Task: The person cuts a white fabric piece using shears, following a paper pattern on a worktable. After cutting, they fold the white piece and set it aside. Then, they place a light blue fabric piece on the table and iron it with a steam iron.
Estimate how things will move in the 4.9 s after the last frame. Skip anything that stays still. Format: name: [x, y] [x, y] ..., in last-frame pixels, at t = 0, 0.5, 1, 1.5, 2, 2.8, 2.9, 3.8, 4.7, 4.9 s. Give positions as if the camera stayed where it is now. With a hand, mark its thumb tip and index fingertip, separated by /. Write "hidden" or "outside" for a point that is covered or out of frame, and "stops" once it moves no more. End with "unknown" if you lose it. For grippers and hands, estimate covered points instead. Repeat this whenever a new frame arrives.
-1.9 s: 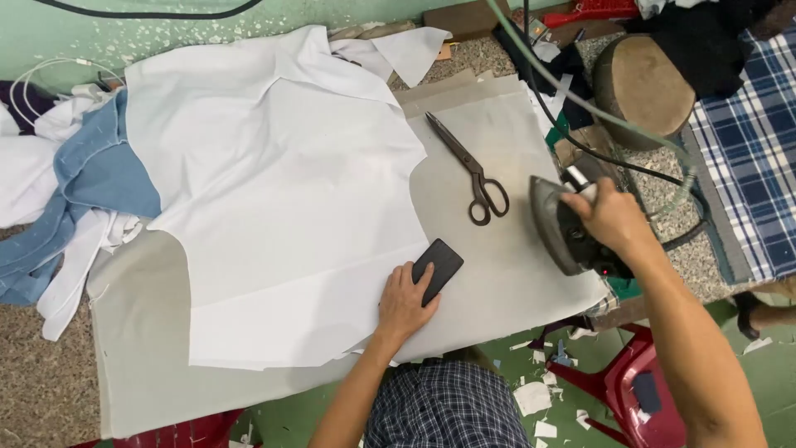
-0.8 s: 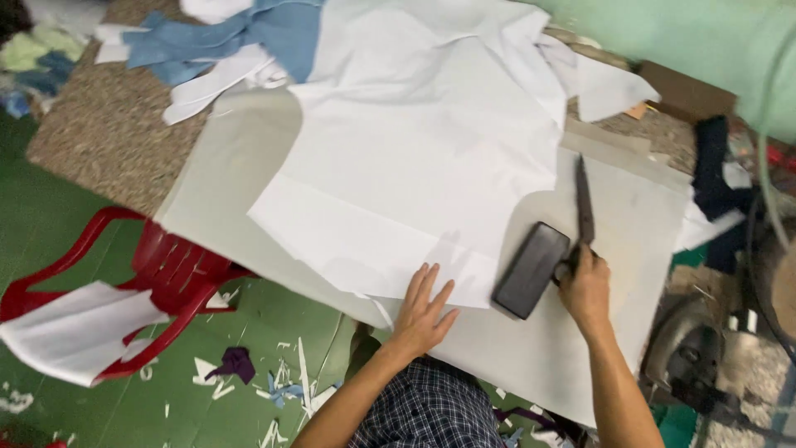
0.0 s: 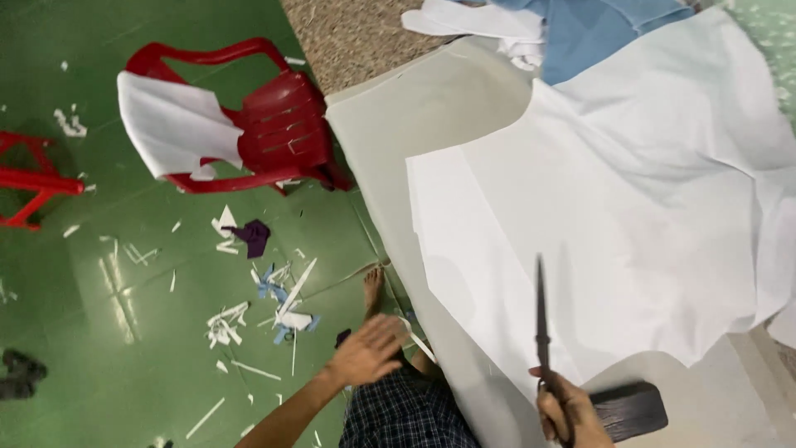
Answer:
large dark tailor's shears: [544, 341] [472, 380] [448, 328] [445, 314] [441, 301] [459, 334] [452, 316] [458, 324] [438, 284] [437, 279]
large white shirt fabric panel: [603, 205] [603, 205] [579, 218] [577, 215] stops
thin white fabric strip: hidden hidden hidden hidden [421, 247] [428, 247] [424, 242] [428, 266] [421, 229] [422, 223]
left hand: [403, 367]/[412, 334] [422, 308]/[426, 306] [431, 280]/[434, 286] [431, 279]/[433, 285] [429, 283]/[433, 287] [424, 300]/[420, 304] [416, 275]/[417, 275] [421, 310]/[419, 313] [424, 246]/[427, 252] [425, 244]/[427, 252]
right hand: [541, 395]/[530, 374] [496, 430]/[480, 416] [454, 373]/[443, 373] [450, 357]/[441, 368] [449, 347]/[440, 355] [479, 385]/[460, 387] [468, 363]/[449, 362] [474, 373]/[454, 368] [445, 331]/[431, 336] [444, 325]/[431, 334]

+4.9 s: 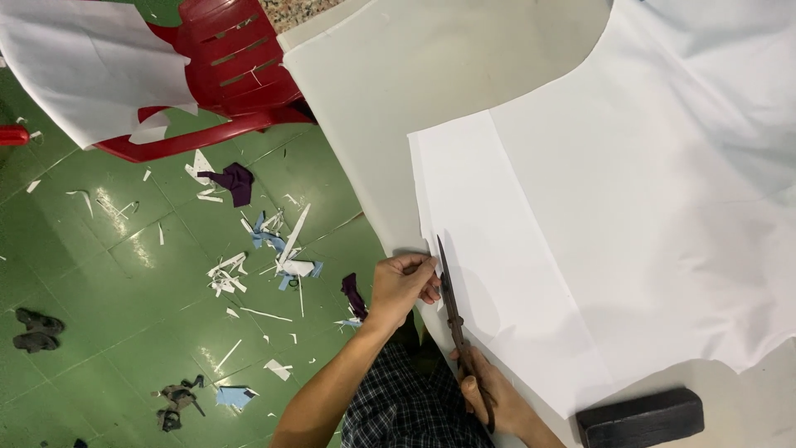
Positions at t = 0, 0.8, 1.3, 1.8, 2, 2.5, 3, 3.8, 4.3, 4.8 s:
large dark tailor's shears: [455, 322] [450, 294] [450, 280] [445, 264] [446, 265] [439, 241] [437, 232] [511, 283] [571, 323] [554, 331]
thin white fabric strip: [435, 265] [434, 252] [430, 244] [427, 232] [420, 215] [420, 215] [420, 215] [435, 289] hidden hidden
left hand: [437, 259]/[440, 268] [435, 264]/[438, 271] [435, 264]/[438, 271] [429, 267]/[431, 270] [426, 220]/[418, 194] [415, 219]/[419, 187] [414, 223]/[418, 192] [435, 282]/[436, 241] [334, 223]/[300, 187] [458, 195]/[469, 140]
right hand: [465, 376]/[446, 360] [463, 343]/[441, 339] [462, 328]/[441, 327] [453, 314]/[436, 314] [460, 310]/[434, 311] [443, 287]/[429, 292] [441, 278]/[427, 283] [521, 344]/[486, 322] [568, 379]/[534, 352] [529, 371]/[506, 346]

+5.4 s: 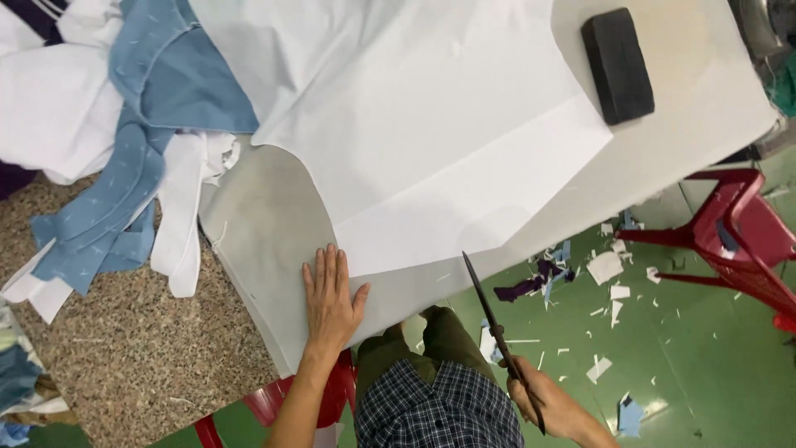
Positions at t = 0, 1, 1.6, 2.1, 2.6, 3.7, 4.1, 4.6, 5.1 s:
large dark tailor's shears: [496, 331] [462, 332] [459, 333] [452, 328] [449, 323] [426, 307] [431, 310] [427, 302] [419, 289]
left hand: [369, 284]/[341, 251] [376, 228]/[365, 185] [377, 225]/[367, 184] [378, 226]/[366, 183] [377, 226]/[366, 184] [377, 165]/[376, 123] [373, 165]/[375, 123] stops
right hand: [510, 382]/[497, 375] [458, 377]/[447, 373] [456, 376]/[443, 372] [442, 370]/[434, 375] [440, 367]/[432, 374] [407, 337]/[390, 337] [415, 343]/[396, 344] [408, 332]/[390, 339] [398, 311]/[379, 316]

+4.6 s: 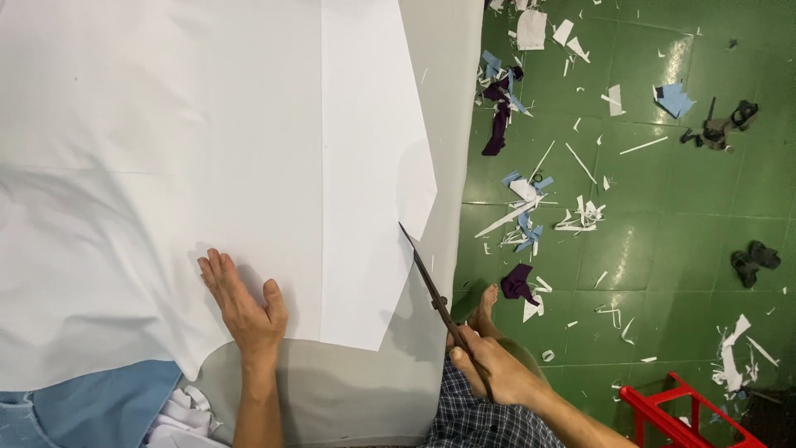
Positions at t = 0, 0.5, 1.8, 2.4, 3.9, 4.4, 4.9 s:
large dark tailor's shears: [439, 302] [423, 299] [395, 283] [396, 272] [534, 287] [424, 159] [335, 56]
left hand: [267, 282]/[223, 256] [264, 283]/[220, 258] [255, 287]/[220, 263] [253, 287]/[219, 262] [350, 366]/[301, 374] [399, 389]/[368, 422] [436, 364]/[429, 394]
right hand: [453, 351]/[450, 359] [428, 346]/[424, 350] [381, 326]/[380, 340] [384, 312]/[381, 327] [586, 328]/[559, 307] unknown

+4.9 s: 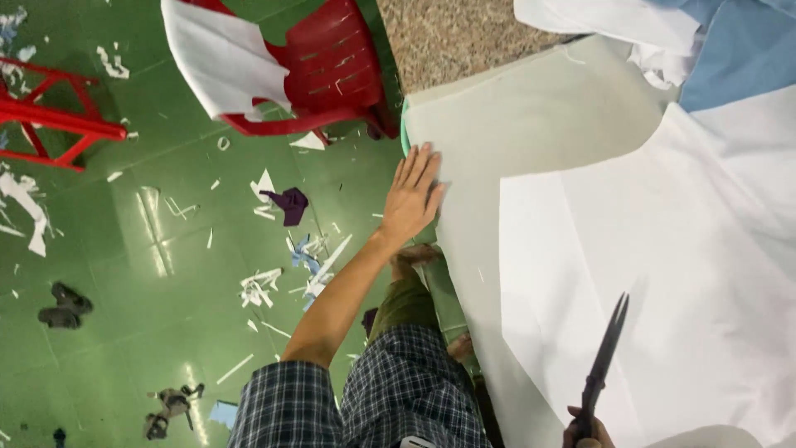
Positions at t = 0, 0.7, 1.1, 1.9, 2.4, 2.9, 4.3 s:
large dark tailor's shears: [596, 382] [573, 442] [577, 439] [506, 421] [501, 401] [498, 398] [549, 421]
left hand: [442, 185]/[438, 155] [513, 388]/[515, 377] [519, 381]/[521, 374] [525, 366]/[524, 373] [527, 357]/[525, 366] stops
right hand: [574, 443]/[570, 410] outside outside outside/[467, 437] [481, 434]/[458, 411] [478, 431]/[455, 409] outside

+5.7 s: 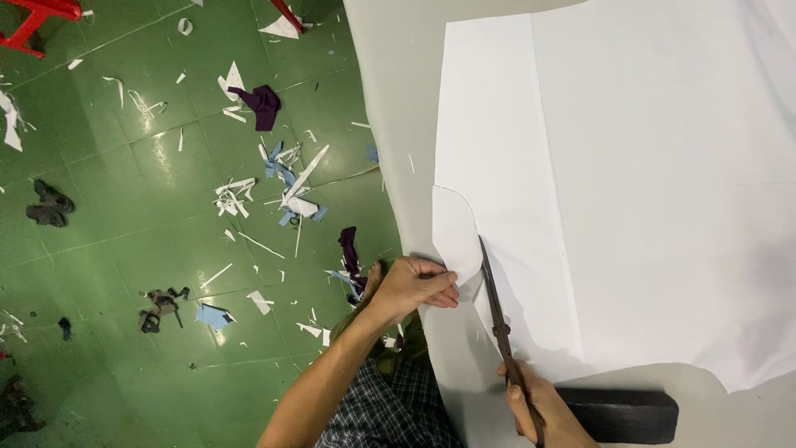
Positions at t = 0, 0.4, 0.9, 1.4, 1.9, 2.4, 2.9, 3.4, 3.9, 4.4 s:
large dark tailor's shears: [501, 330] [504, 329] [459, 319] [457, 247] [408, 185] [322, 101] [428, 105] [465, 143] [457, 152] [339, 201]
large white shirt fabric panel: [634, 193] [634, 193] [634, 193] [634, 193] [669, 189] [733, 121] [747, 148] [747, 153] [753, 144] [669, 140]
curved white neckline offcut: [455, 233] [447, 229] [397, 125] [382, 121] stops
left hand: [456, 278]/[459, 283] [435, 259]/[438, 262] [387, 35]/[396, 13] [538, 12]/outside [486, 91]/[532, 79] [475, 67]/[469, 58] [501, 61]/[498, 63] [497, 58]/[497, 62] [495, 59]/[494, 60] [493, 49]/[505, 50]
right hand: [510, 382]/[493, 379] [513, 389]/[494, 375] [453, 371]/[441, 356] [435, 279]/[411, 267] [365, 183]/[354, 164] [282, 59]/[298, 45] [407, 63]/[424, 38] [466, 102]/[465, 76] [449, 115]/[448, 78] [332, 200]/[348, 171]

